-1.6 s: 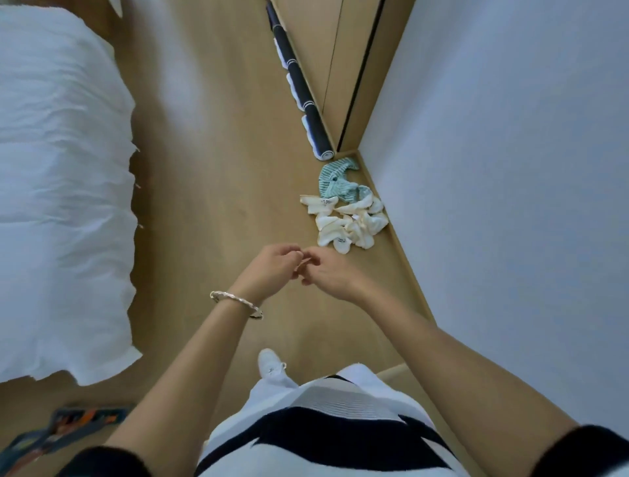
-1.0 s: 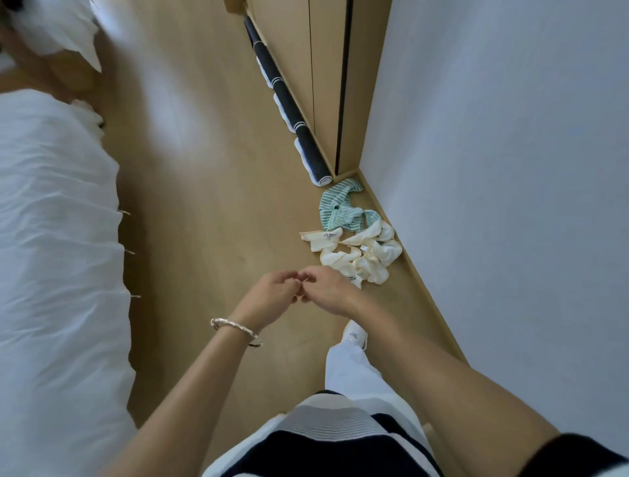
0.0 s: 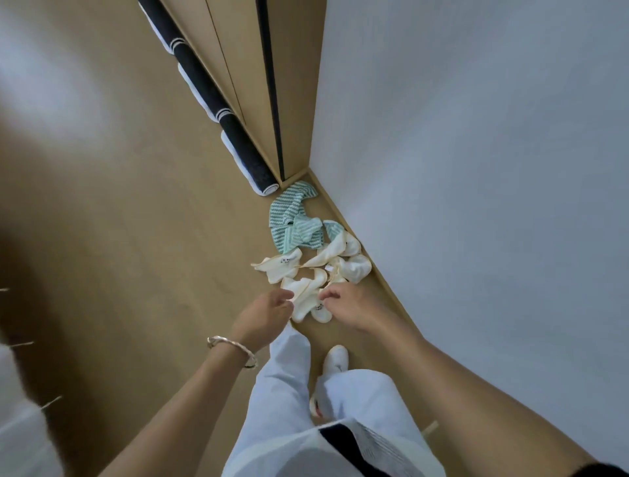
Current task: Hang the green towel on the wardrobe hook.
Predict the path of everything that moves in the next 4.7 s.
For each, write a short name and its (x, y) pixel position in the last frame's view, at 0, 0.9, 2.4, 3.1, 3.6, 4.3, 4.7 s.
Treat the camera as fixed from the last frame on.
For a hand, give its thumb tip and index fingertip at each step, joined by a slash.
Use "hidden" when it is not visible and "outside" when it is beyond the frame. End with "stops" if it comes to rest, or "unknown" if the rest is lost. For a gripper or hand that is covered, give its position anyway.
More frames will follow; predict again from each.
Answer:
light green striped towel: (303, 231) (303, 231) (333, 202) (433, 91) (612, 239) hidden hidden
left hand: (290, 302)/(296, 292) (300, 271)/(302, 267) (325, 192)/(338, 190) outside/(429, 2) outside unknown
right hand: (326, 297)/(315, 294) (312, 267)/(310, 271) (325, 208)/(328, 203) outside outside unknown

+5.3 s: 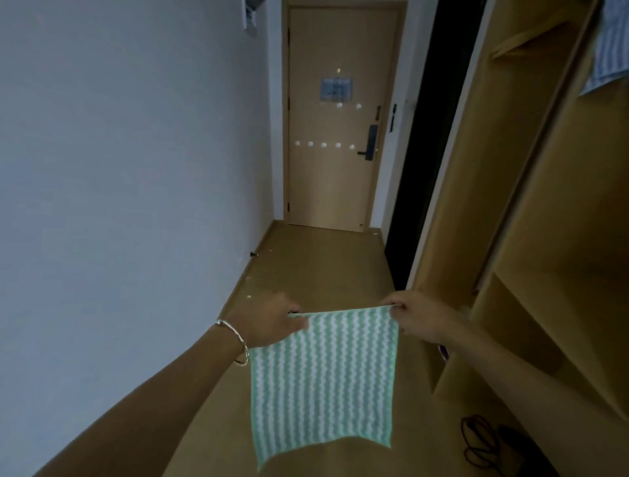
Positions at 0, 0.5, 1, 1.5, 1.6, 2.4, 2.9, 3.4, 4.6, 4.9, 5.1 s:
light green striped towel: (324, 376) (316, 265) (331, 232) (366, 195) (363, 192) (354, 161) (360, 159) (363, 148) (334, 132) (329, 127) (328, 123)
left hand: (309, 317)/(295, 325) (307, 243)/(292, 249) (312, 209)/(314, 215) (362, 185)/(357, 187) (363, 183)/(356, 183) (356, 152)/(348, 156) (359, 151)/(349, 155) (361, 144)/(357, 144) (333, 126)/(330, 128) (328, 121)/(325, 121) (325, 120)/(321, 122)
right hand: (390, 303)/(375, 309) (361, 249)/(364, 256) (362, 216)/(358, 215) (376, 190)/(385, 193) (375, 187)/(381, 191) (367, 159)/(368, 163) (365, 152)/(368, 153) (365, 144)/(368, 148) (338, 128)/(339, 128) (332, 122)/(331, 123) (328, 120)/(330, 120)

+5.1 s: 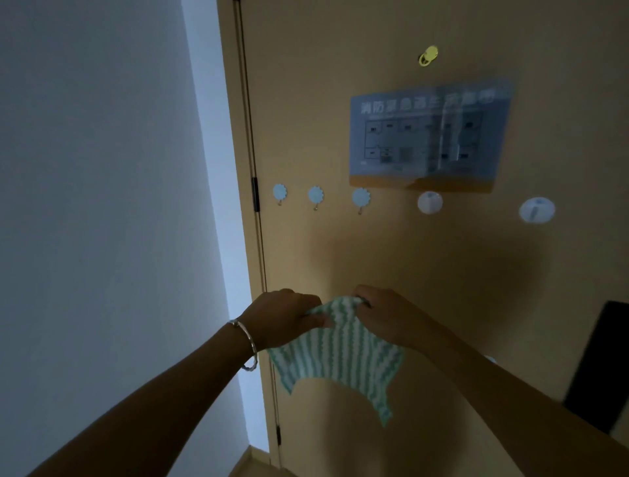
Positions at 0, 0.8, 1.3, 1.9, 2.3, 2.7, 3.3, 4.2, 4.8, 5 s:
light green striped towel: (337, 350) (271, 248) (272, 228) (273, 234) (283, 236) (279, 236) (279, 236) hidden hidden hidden
left hand: (330, 317)/(312, 318) (271, 212)/(271, 217) (273, 193)/(274, 190) (274, 213)/(280, 209) (283, 244)/(286, 244) (290, 287)/(290, 281) (212, 406)/(215, 400) unknown
right hand: (355, 303)/(362, 312) (287, 217)/(284, 217) (286, 203)/(281, 198) (284, 227)/(286, 210) (285, 247)/(287, 229) (306, 292)/(299, 289) (242, 371)/(233, 374) unknown

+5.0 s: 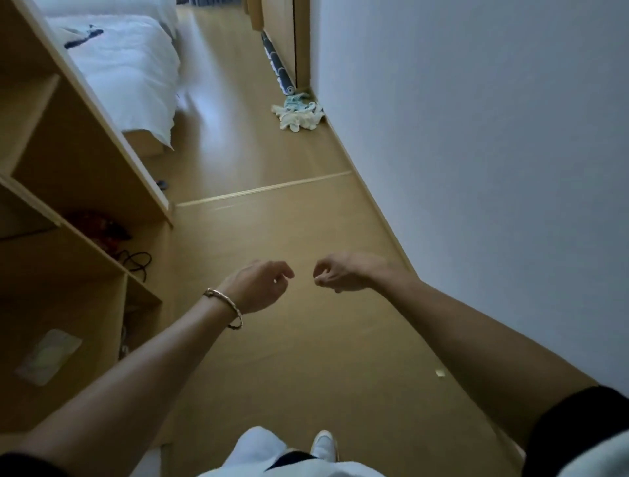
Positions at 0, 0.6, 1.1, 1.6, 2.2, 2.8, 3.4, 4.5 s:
left hand: (286, 275)/(294, 271) (242, 143)/(248, 146) (241, 95)/(247, 101) (254, 47)/(259, 53) (256, 26)/(260, 31) (246, 9)/(250, 14) outside (271, 26)/(274, 31)
right hand: (315, 278)/(314, 280) (264, 148)/(266, 155) (257, 103)/(258, 113) (264, 49)/(264, 58) (269, 30)/(269, 38) (262, 11)/(263, 19) outside/(266, 0) (286, 27)/(285, 31)

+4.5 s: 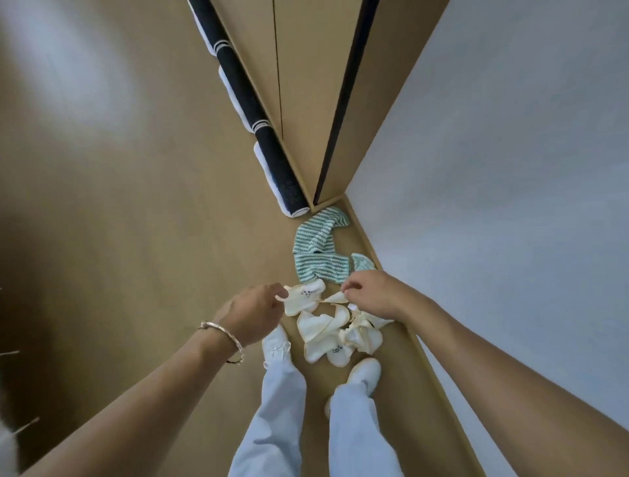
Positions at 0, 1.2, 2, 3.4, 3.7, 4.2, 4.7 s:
darker green zigzag towel: (317, 229) (321, 230) (336, 246) hidden hidden hidden hidden
left hand: (278, 295)/(289, 289) (285, 284)/(287, 278) (313, 208)/(323, 187) unknown
right hand: (348, 288)/(340, 292) (309, 256)/(308, 240) (354, 224)/(351, 214) unknown

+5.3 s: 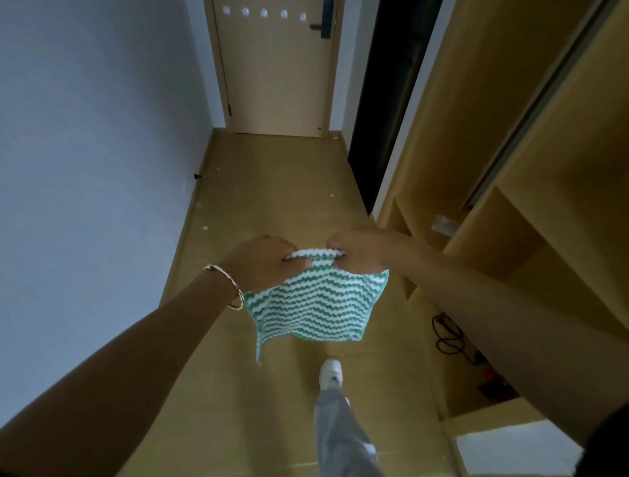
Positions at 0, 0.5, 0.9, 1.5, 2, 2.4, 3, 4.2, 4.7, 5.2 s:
darker green zigzag towel: (314, 299) (323, 170) (296, 137) (278, 73) (286, 52) (289, 46) (280, 22) (260, 10) (242, 12) (230, 16)
left hand: (314, 256)/(282, 267) (319, 147)/(301, 155) (293, 109)/(279, 118) (275, 56)/(265, 64) (281, 36)/(272, 44) (288, 29)/(280, 37) (280, 10)/(273, 12) outside/(253, 6) (238, 3)/(235, 10) (223, 6)/(222, 9)
right hand: (330, 255)/(330, 258) (331, 158)/(335, 163) (303, 121)/(310, 126) (282, 65)/(285, 67) (290, 44)/(293, 42) (296, 39)/(297, 43) (288, 19)/(289, 20) (261, 3)/(264, 5) (239, 0)/(242, 2) (230, 9)/(227, 11)

